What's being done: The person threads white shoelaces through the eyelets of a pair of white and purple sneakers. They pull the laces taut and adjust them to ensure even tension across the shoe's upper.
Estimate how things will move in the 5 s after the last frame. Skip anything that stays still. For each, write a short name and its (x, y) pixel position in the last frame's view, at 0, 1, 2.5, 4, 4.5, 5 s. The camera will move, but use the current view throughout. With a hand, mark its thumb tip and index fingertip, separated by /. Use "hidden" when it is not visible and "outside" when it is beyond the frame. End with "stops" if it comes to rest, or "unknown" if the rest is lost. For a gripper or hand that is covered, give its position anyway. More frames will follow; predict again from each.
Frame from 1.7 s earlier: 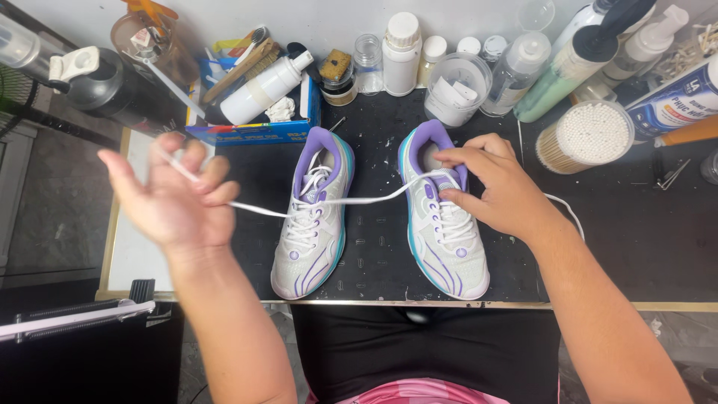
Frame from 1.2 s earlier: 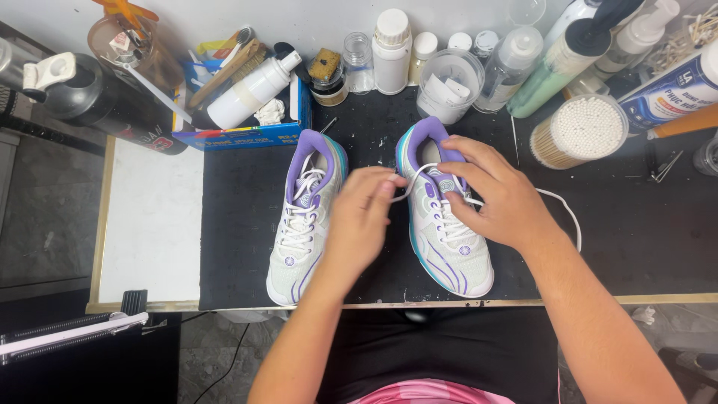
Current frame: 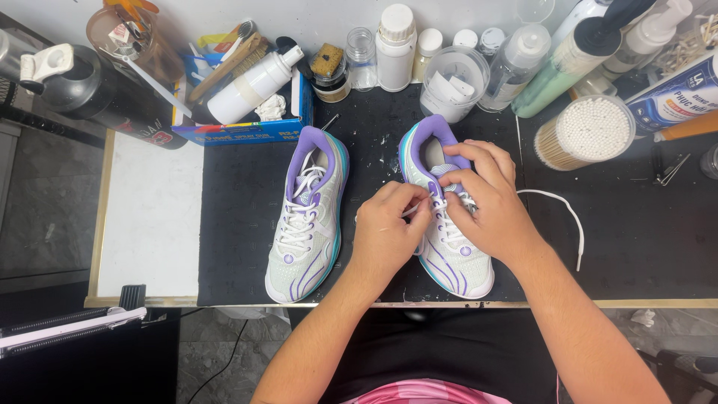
white and purple sneaker: (445, 211) (448, 209) (459, 207) (459, 209) (463, 210) (459, 194)
white shoelace: (439, 209) (438, 210) (501, 202) (470, 190) (490, 192) (455, 192)
left hand: (428, 203)/(424, 197) (435, 202)/(436, 176) (433, 193)/(437, 177) (438, 180)/(439, 166) (481, 196)/(480, 181) (307, 142)/(310, 136)
right hand: (449, 201)/(444, 187) (444, 204)/(441, 188) outside (497, 170)/(500, 174) (537, 192)/(520, 164) (579, 260)/(572, 243)

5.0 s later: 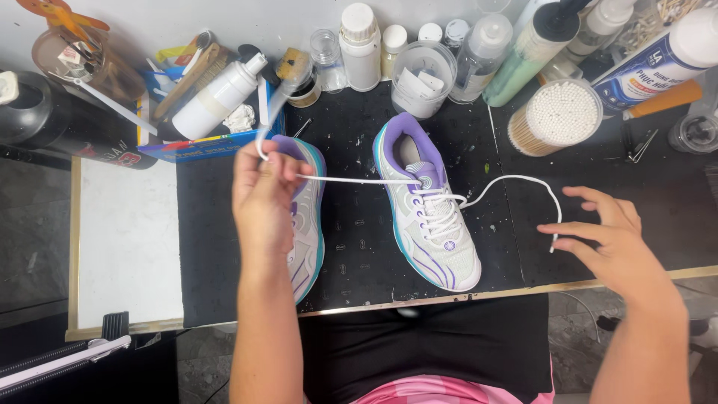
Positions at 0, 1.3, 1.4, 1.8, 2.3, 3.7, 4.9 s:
white and purple sneaker: (426, 205) (426, 205) (426, 205) (426, 205) (426, 205) (431, 209) (413, 212)
white shoelace: (426, 193) (453, 199) (456, 200) (451, 199) (451, 198) (446, 202) (378, 202)
left hand: (272, 156)/(275, 149) (482, 251)/(472, 232) (474, 246)/(465, 226) (472, 249)/(470, 236) (462, 232)/(458, 221) (430, 189)/(424, 178) (240, 134)/(240, 144)
right hand: (559, 249)/(550, 232) (488, 221)/(499, 214) (476, 221)/(488, 215) (473, 234)/(488, 222) (467, 230)/(471, 221) (441, 191)/(430, 169) (435, 170)/(428, 154)

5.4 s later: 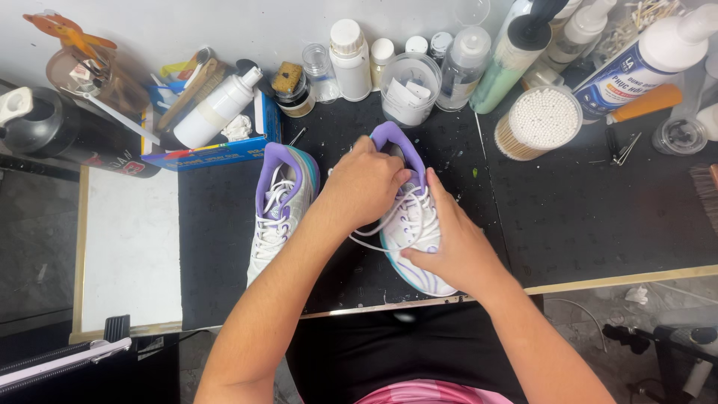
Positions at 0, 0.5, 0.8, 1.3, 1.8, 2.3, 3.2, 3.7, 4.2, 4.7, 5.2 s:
white and purple sneaker: (411, 213) (412, 209) (414, 212) (421, 215) (419, 215) (417, 210) (416, 206) (415, 206) (413, 199) (415, 208) (421, 211)
white shoelace: (413, 211) (419, 220) (419, 220) (426, 214) (424, 212) (422, 204) (421, 212) (421, 212) (416, 206) (388, 168) (409, 149)
left hand: (408, 177)/(395, 175) (423, 186)/(415, 181) (432, 196)/(414, 182) (421, 207)/(415, 180) (414, 206)/(418, 174) (408, 196)/(402, 160) (424, 176)/(415, 155) (426, 185)/(409, 168) (409, 232)/(399, 228) (346, 129)/(353, 121) (298, 136)/(309, 110)
right hand: (404, 258)/(432, 169) (409, 253)/(439, 168) (410, 248)/(440, 166) (439, 209)/(430, 195) (433, 196)/(430, 186) (414, 246)/(449, 183) (410, 258)/(456, 181) (413, 257)/(449, 183) (415, 264)/(457, 184) (418, 219)/(441, 157) (447, 165)/(441, 139)

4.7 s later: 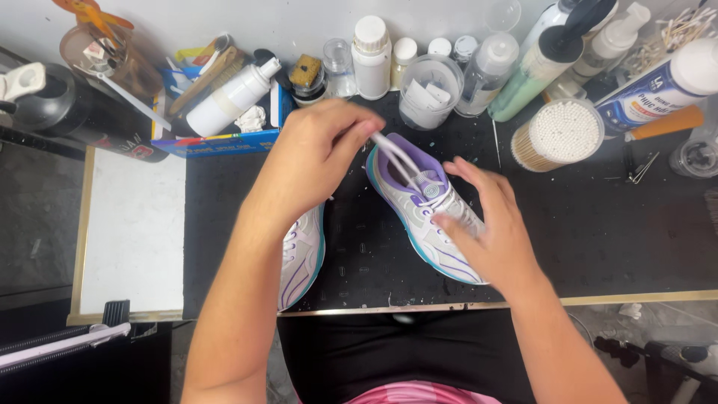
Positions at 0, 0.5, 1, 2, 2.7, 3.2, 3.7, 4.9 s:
white and purple sneaker: (433, 210) (439, 213) (439, 213) (436, 213) (436, 210) (431, 211) (432, 210) (351, 188)
white and purple sneaker: (301, 245) (301, 245) (301, 245) (301, 245) (301, 245) (301, 245) (301, 245) (273, 274)
white shoelace: (408, 168) (429, 150) (448, 179) (403, 174) (417, 160) (407, 175) (416, 180) (416, 180)
left hand: (370, 126)/(376, 119) (319, 131)/(333, 106) (408, 165)/(418, 156) (383, 186)/(375, 169) (393, 183)/(403, 169) (375, 205)/(387, 168) (362, 201)/(375, 170) (276, 317)/(277, 231)
right hand: (434, 222)/(461, 159) (466, 168)/(462, 141) (473, 180)/(477, 156) (401, 186)/(404, 174) (424, 165)/(421, 146) (428, 174)/(408, 158) (424, 188)/(421, 174) (392, 212)/(390, 194)

